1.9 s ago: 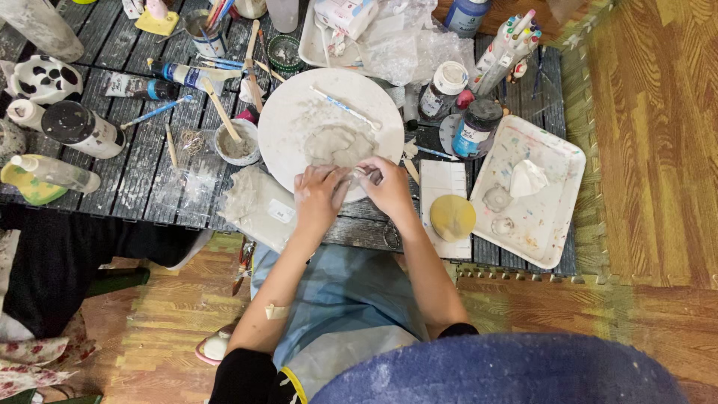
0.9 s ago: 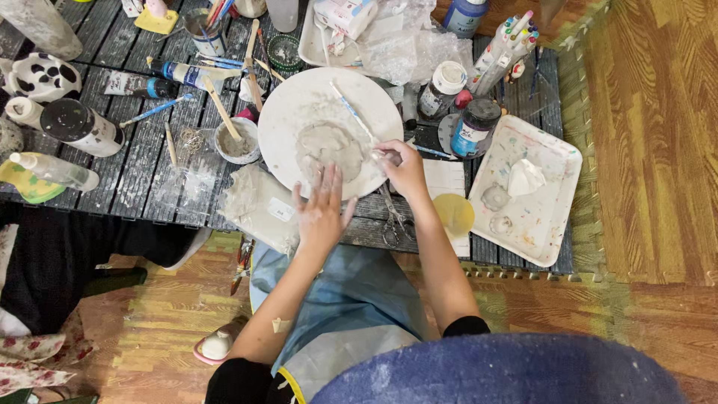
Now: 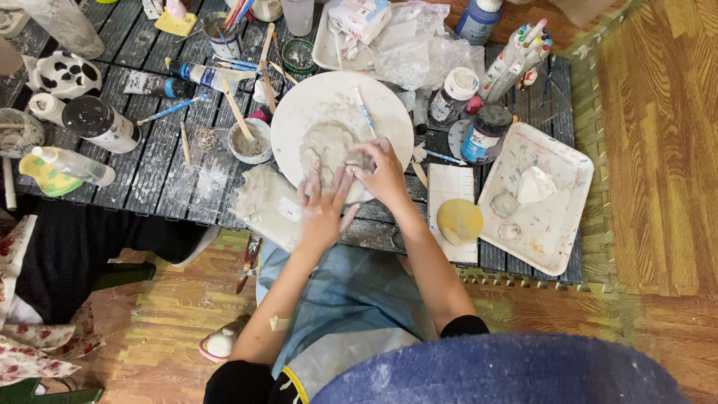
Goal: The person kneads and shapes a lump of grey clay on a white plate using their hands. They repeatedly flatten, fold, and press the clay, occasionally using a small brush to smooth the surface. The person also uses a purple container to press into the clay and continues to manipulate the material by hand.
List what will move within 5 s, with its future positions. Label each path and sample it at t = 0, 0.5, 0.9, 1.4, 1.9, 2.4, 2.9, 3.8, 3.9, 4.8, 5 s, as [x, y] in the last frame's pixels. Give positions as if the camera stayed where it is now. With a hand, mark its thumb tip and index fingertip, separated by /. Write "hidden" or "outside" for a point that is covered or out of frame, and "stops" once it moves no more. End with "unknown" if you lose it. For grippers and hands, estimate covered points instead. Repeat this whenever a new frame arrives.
flattened lump of grey clay: [332, 154] [332, 151] [337, 154] [339, 155] [344, 156] [345, 159] [348, 167] [345, 157] [340, 154] [351, 162] [353, 160]
left hand: [357, 203]/[346, 168] [363, 203]/[349, 167] [372, 196]/[353, 157] [384, 203]/[366, 158] [374, 187]/[346, 148] [382, 185]/[355, 172] [346, 117]/[344, 111] [366, 116]/[365, 80] [368, 125]/[374, 93] [379, 116]/[354, 85] [367, 100]/[337, 78]
right hand: [354, 170]/[355, 150] [356, 158]/[359, 152] [367, 158]/[368, 156] [390, 151]/[386, 143] [392, 148]/[385, 145] [390, 144]/[385, 142] [389, 147]/[386, 145] [384, 145]/[383, 143] [385, 146]/[384, 143] [385, 145]/[382, 138] [384, 145]/[379, 137]

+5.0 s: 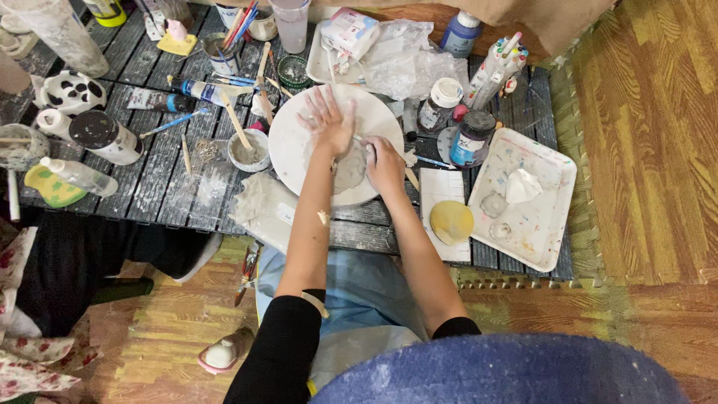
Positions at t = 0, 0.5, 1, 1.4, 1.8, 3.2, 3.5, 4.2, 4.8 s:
blue and white sculpting brush: [346, 125] [346, 125] [346, 125] [329, 147] [315, 124] [331, 125] stops
left hand: [354, 107]/[324, 88] [246, 171]/[242, 163] [241, 192]/[235, 179] [250, 188]/[242, 181] [250, 185]/[242, 180] [360, 201]/[359, 182] [357, 200]/[359, 190] stops
right hand: [371, 148]/[366, 141] [363, 143]/[367, 124] [295, 203]/[290, 196] [349, 144]/[343, 135] [334, 124]/[334, 116] [369, 204]/[368, 193] [368, 202]/[364, 195] [366, 200]/[364, 194] [367, 208]/[366, 199]

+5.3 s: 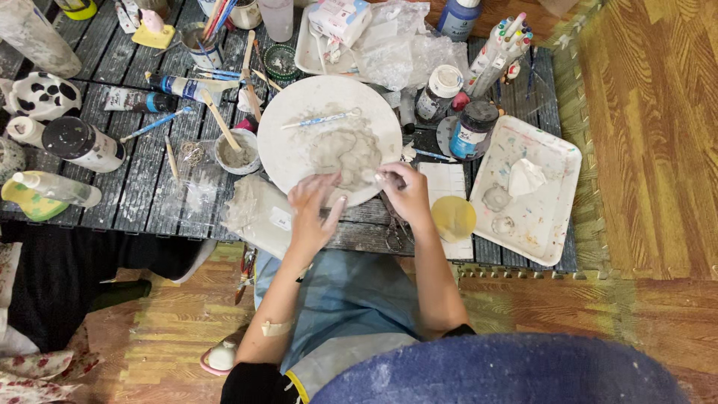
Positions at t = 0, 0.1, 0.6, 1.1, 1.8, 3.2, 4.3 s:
small piece of grey clay: [371, 176] [365, 174] [344, 181] [269, 218] [276, 217] [500, 199] [343, 199]
left hand: [343, 201]/[338, 178] [340, 200]/[338, 184] [332, 189]/[327, 173] [243, 207]/[235, 197] [218, 192]/[224, 195] [498, 205]/[503, 189] [332, 204]/[329, 190]
right hand: [378, 179]/[377, 171] [373, 176]/[372, 162] [346, 181]/[345, 172] [271, 220]/[261, 210] [281, 221]/[268, 210] [496, 209]/[499, 194] [347, 202]/[343, 191]

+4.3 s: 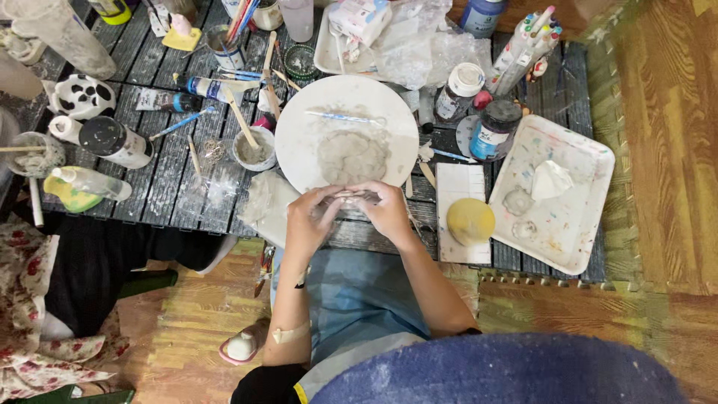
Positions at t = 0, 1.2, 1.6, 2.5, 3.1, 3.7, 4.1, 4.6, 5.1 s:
small piece of grey clay: [349, 195] [355, 198] [358, 187] [357, 168] [360, 181] [362, 189] [359, 187] [360, 192] [381, 156]
left hand: [338, 200]/[335, 186] [352, 201]/[348, 192] [353, 199]/[346, 183] [336, 185]/[331, 169] [351, 189]/[352, 183] [353, 192]/[352, 189] [352, 193]/[348, 182] [350, 192]/[337, 175] [299, 186]/[295, 174]
right hand: [354, 199]/[350, 188] [364, 198]/[361, 191] [362, 197]/[360, 186] [363, 169]/[354, 154] [367, 186]/[365, 181] [365, 189]/[359, 180] [366, 190]/[361, 182] [369, 188]/[365, 180] [377, 154]/[376, 144]

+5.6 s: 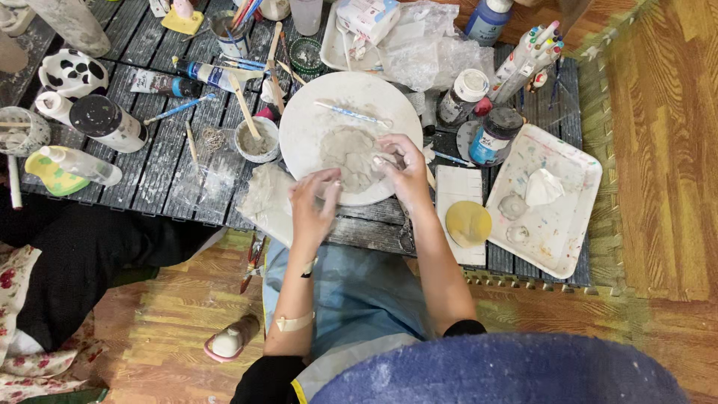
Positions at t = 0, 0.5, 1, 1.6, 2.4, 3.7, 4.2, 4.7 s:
flattened lump of grey clay: [350, 158] [350, 158] [350, 158] [350, 158] [354, 157] [356, 153] [336, 150] [338, 151]
small piece of grey clay: [381, 160] [383, 158] [359, 179] [364, 185] [368, 163] hidden hidden hidden
purple jar with blue label and black lid: [495, 137] [495, 137] [495, 137] [495, 137] [495, 137] [495, 137] [495, 137] [514, 137]
left hand: [337, 186]/[336, 175] [331, 182]/[331, 174] [355, 191]/[355, 187] [356, 190]/[351, 178] [364, 192]/[354, 164] [386, 185]/[368, 147] [352, 200]/[327, 162] [329, 176]/[310, 158]
right hand: [376, 164]/[380, 145] [380, 160]/[378, 144] [370, 190]/[370, 177] [371, 190]/[368, 183] [366, 165]/[376, 148] [399, 161]/[404, 143] [435, 154]/[449, 135] [501, 131]/[546, 110]

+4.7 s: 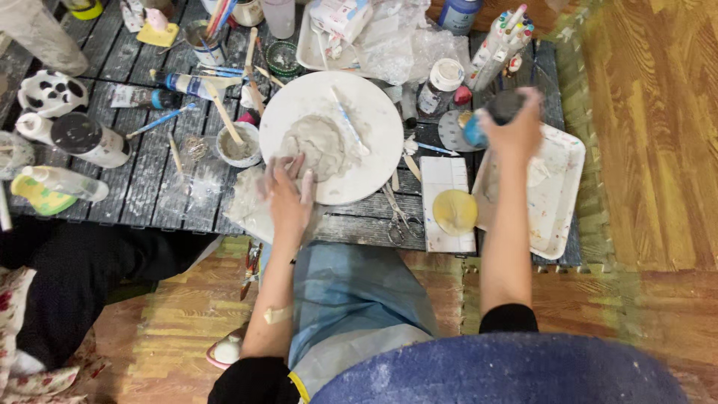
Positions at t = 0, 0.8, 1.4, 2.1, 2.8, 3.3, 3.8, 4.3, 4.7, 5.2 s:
flattened lump of grey clay: [313, 148] [294, 140] stops
purple jar with blue label and black lid: [491, 119] [327, 155] [323, 162] [321, 172] [315, 125] [313, 149] [316, 132] [319, 156] [324, 138] [352, 160]
left hand: [312, 174]/[292, 158] [324, 191]/[307, 167] [337, 202]/[290, 167] [329, 202]/[287, 165] [342, 200]/[287, 167] [338, 207]/[287, 169] stops
right hand: [480, 114]/[523, 88] [330, 162]/[327, 133] [300, 180]/[296, 135] [306, 177]/[298, 149] [285, 81]/[291, 65] [300, 139]/[291, 105] [301, 99]/[298, 90] [321, 147]/[316, 134] [316, 114]/[319, 114] [353, 141]/[343, 126]

